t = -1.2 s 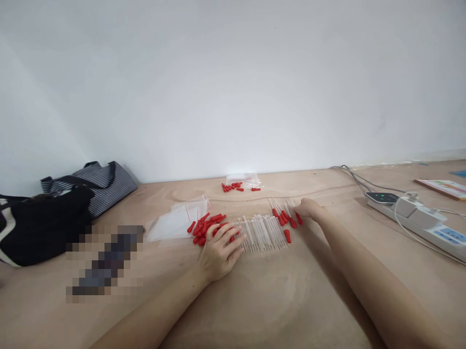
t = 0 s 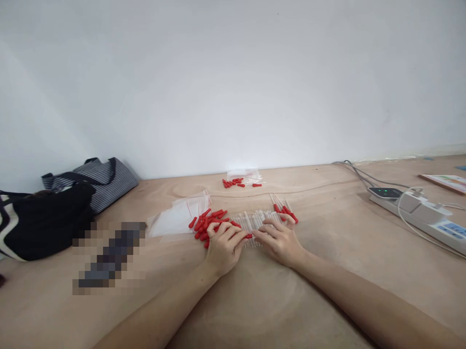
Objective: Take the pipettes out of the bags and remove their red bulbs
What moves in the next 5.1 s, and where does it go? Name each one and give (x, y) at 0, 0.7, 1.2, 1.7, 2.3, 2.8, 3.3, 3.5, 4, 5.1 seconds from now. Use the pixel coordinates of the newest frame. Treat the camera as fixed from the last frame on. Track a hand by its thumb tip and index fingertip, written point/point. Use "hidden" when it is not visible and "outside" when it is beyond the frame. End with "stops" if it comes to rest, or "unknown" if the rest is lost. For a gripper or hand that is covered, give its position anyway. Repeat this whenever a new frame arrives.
red rubber bulb: (248, 236) (248, 240) (235, 238) (195, 221) (191, 233) stops
clear glass pipette tube: (261, 234) (261, 238) (265, 232) (276, 204) (270, 209) hidden hidden hidden hidden hidden
red rubber bulb: (293, 217) (293, 217) (293, 217) hidden hidden (294, 219) (300, 214) (273, 214) (246, 234) (247, 239)
clear glass pipette tube: (286, 206) (286, 206) (286, 206) hidden hidden (288, 207) (296, 201) (285, 207) (260, 233) (260, 237)
left hand: (248, 237)/(250, 235) (238, 237)/(247, 238) (226, 232)/(236, 232) (194, 223)/(190, 226) (194, 216)/(187, 219) (248, 243)/(246, 245) (247, 240)/(247, 242) (247, 239)/(249, 234) (245, 235)/(248, 232) (238, 235)/(247, 237)
right hand: (262, 235)/(253, 236) (257, 239)/(256, 243) (262, 233)/(261, 240) (275, 206)/(274, 213) (265, 212)/(267, 211) (289, 214)/(294, 218) (294, 211)/(292, 213) (277, 212)/(275, 212) (257, 237)/(256, 229) (256, 240)/(255, 243)

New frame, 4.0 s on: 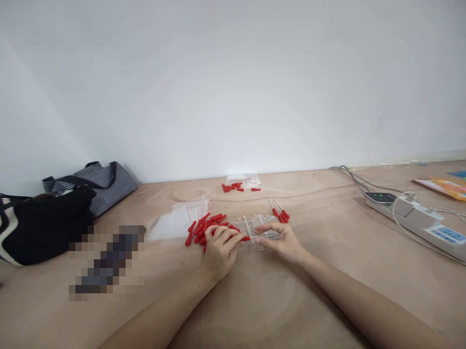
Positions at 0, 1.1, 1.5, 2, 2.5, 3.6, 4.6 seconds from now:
red rubber bulb: (245, 238) (246, 244) (245, 247) (204, 217) (202, 224) hidden hidden
clear glass pipette tube: (259, 237) (259, 242) (258, 243) (269, 227) (251, 219) hidden hidden
red rubber bulb: hidden hidden hidden hidden hidden (280, 201) (245, 240)
clear glass pipette tube: hidden hidden hidden hidden hidden (287, 203) (257, 238)
left hand: (244, 239)/(247, 236) (237, 239)/(246, 241) (238, 240)/(246, 244) (206, 216)/(208, 215) (212, 218)/(210, 216) (232, 234)/(235, 236) (243, 238)/(245, 239)
right hand: (256, 241)/(255, 234) (255, 244)/(254, 248) (255, 246)/(257, 255) (268, 221)/(268, 232) (249, 217)/(251, 223) (282, 203)/(278, 207) (259, 239)/(252, 243)

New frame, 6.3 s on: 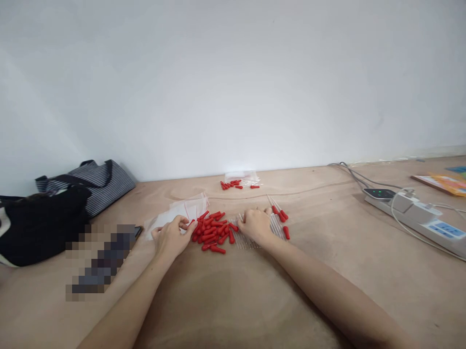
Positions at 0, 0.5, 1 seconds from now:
left hand: (195, 222)/(189, 225) (199, 219)/(197, 220) (234, 237)/(234, 241)
right hand: (242, 219)/(246, 224) (282, 207)/(286, 211) unknown

